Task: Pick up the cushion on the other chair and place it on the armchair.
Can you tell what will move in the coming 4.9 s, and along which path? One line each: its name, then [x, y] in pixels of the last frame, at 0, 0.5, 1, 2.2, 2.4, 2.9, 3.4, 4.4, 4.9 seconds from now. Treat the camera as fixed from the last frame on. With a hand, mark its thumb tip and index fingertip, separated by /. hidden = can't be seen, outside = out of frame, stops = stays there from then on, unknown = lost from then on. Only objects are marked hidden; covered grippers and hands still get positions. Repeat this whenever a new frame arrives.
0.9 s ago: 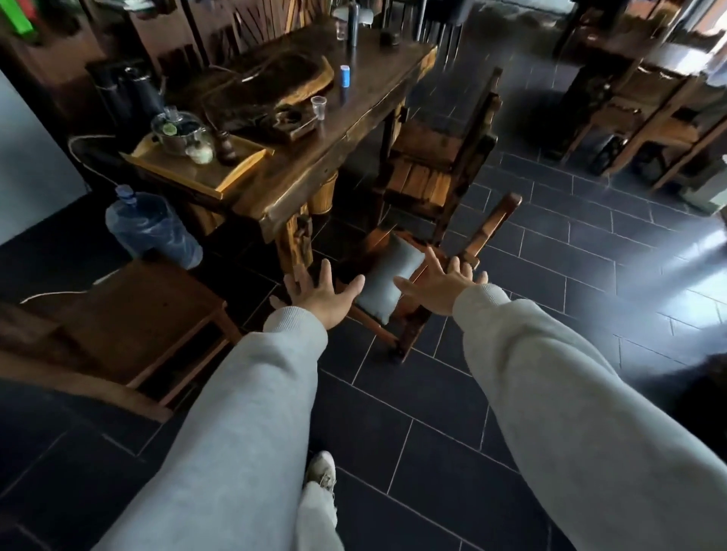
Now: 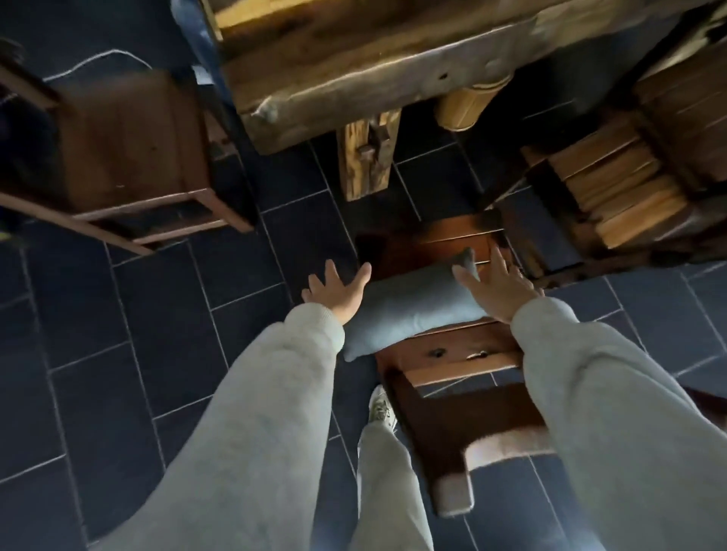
gray rectangular cushion: [411, 304] [411, 303] [349, 286] hidden hidden hidden hidden hidden outside
left hand: [366, 264]/[326, 260] [375, 311]/[326, 321] [309, 302]/[274, 309] unknown
right hand: [457, 265]/[489, 245] [449, 284]/[481, 271] [389, 264]/[417, 254] unknown

